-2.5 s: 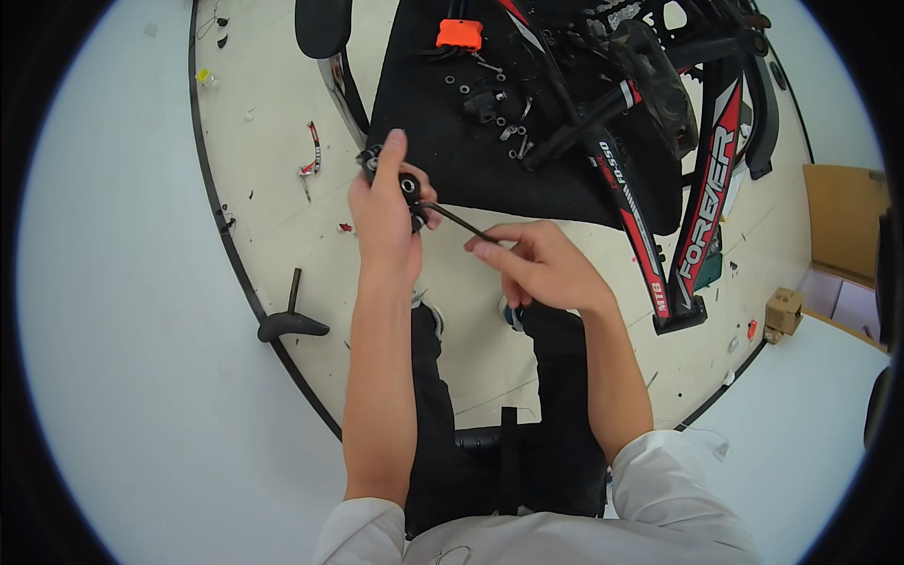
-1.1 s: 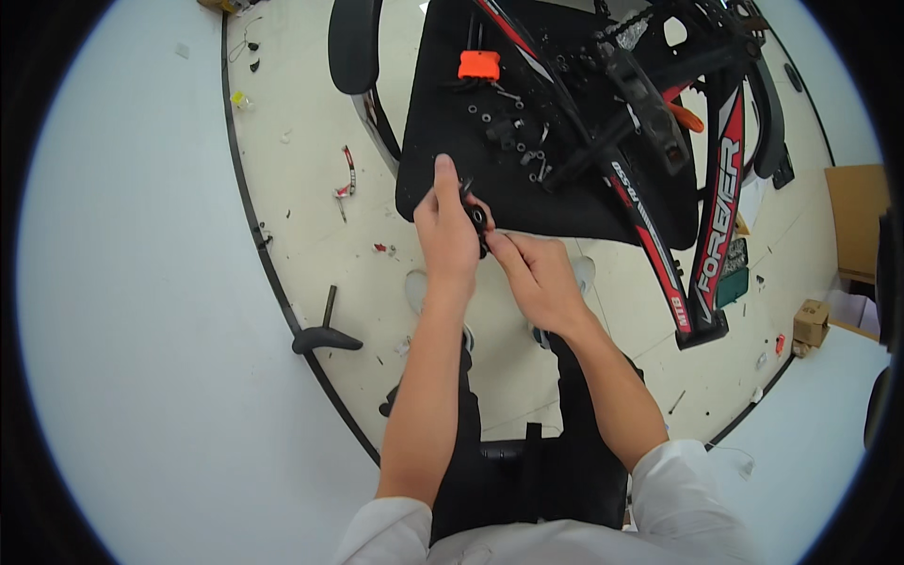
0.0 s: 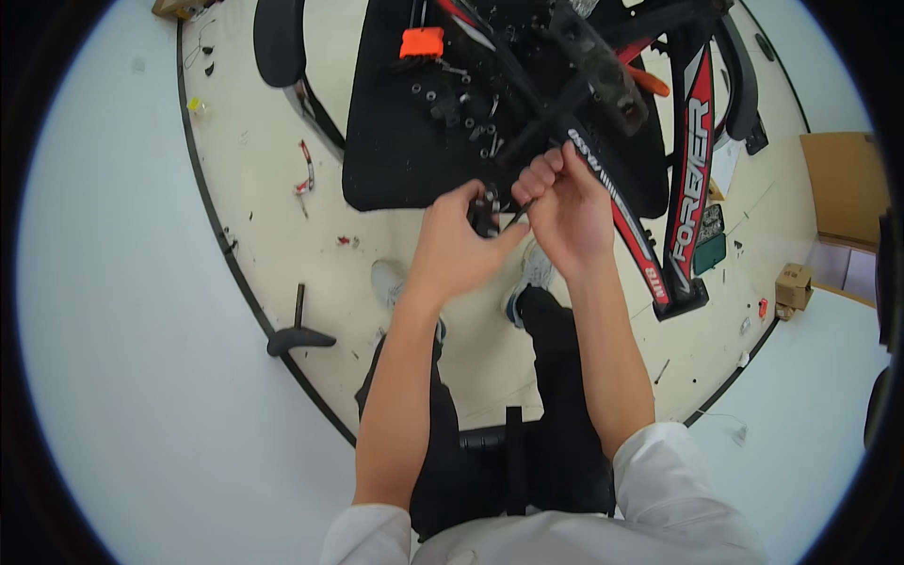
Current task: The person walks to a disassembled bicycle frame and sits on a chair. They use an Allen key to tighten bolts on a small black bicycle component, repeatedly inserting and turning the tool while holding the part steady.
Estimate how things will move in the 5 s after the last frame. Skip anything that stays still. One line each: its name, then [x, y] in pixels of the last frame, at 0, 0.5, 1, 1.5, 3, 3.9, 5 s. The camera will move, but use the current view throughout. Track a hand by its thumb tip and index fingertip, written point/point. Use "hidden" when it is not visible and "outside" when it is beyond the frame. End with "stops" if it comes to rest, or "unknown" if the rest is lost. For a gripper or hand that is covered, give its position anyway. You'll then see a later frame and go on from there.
black bicycle brake caliper: [483, 215] [472, 217] [471, 216] [451, 224] [469, 229] [475, 255] [474, 246]
dark L-shaped Allen key: [531, 201] [528, 204] [557, 215] [521, 228] [514, 237] [517, 246] [499, 238]
left hand: [528, 228]/[492, 209] [509, 227]/[467, 224] [513, 194]/[491, 215] [450, 190]/[461, 208] [460, 185]/[475, 215] [481, 208]/[481, 251] [470, 188]/[481, 212]
right hand: [575, 142]/[561, 166] [565, 148]/[552, 174] [585, 143]/[591, 185] [505, 175]/[544, 223] [499, 179]/[535, 225] [498, 218]/[513, 240] [483, 190]/[491, 202]

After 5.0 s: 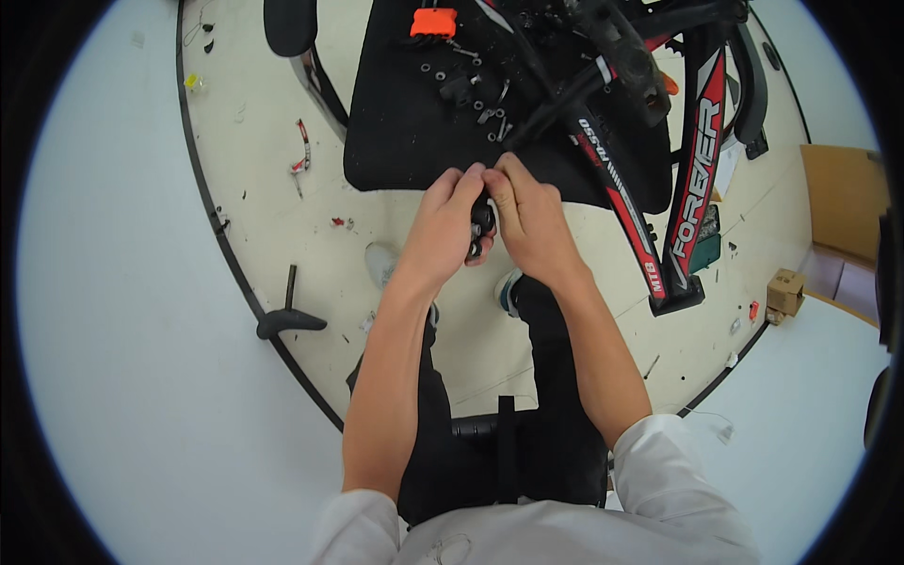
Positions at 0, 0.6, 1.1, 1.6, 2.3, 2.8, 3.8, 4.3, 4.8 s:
black bicycle brake caliper: [480, 222] [490, 197] [416, 173] [375, 190] [491, 207] [365, 178] [423, 206] [371, 167] [463, 183]
dark L-shaped Allen key: [506, 215] [496, 252] [480, 252] [457, 198] [515, 199] [460, 187] [478, 197] [442, 181] [502, 155]
left hand: [479, 162]/[488, 188] [525, 191]/[496, 163] [440, 131]/[451, 153] [346, 136]/[372, 156] [502, 181]/[505, 189] [367, 140]/[375, 142] [447, 187]/[444, 188] [367, 130]/[369, 134] [485, 166]/[485, 169]
right hand: [493, 165]/[499, 178] [476, 187]/[462, 200] [456, 194]/[453, 236] [496, 191]/[495, 220] [507, 178]/[497, 174] [501, 201]/[486, 202] [501, 140]/[480, 140] [449, 227]/[448, 234] [494, 184]/[488, 145]

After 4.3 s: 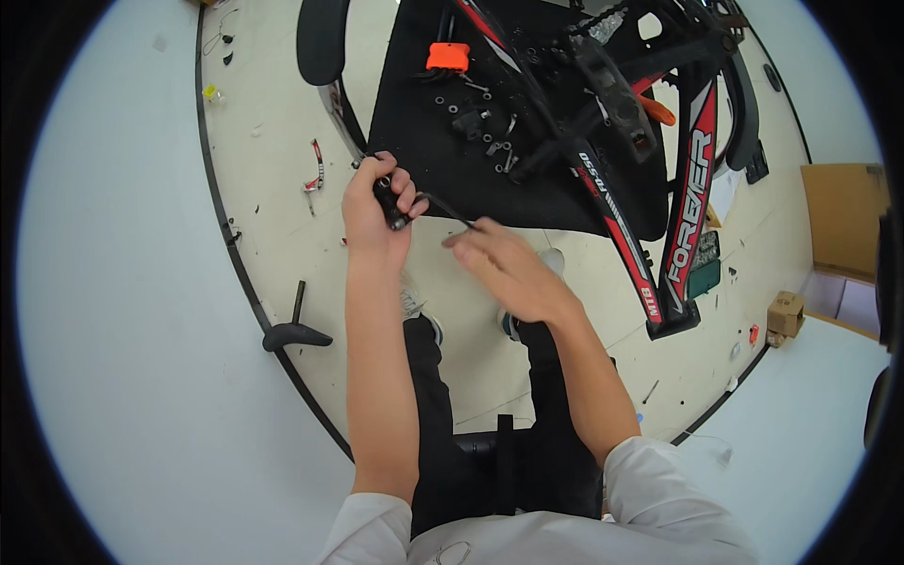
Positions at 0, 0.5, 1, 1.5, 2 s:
black bicycle brake caliper: [387, 196] [471, 214] [397, 193] [457, 198] [462, 210]
dark L-shaped Allen key: [452, 212] [507, 189] [470, 202] [487, 198] [518, 197]
left hand: [385, 161]/[386, 165] [491, 199]/[492, 201] [393, 158]/[396, 162] [471, 177]/[468, 184] [488, 193]/[484, 194]
right hand: [458, 254]/[456, 261] [499, 216]/[495, 180] [480, 235]/[472, 229] [503, 228]/[480, 204] [533, 185]/[510, 177]

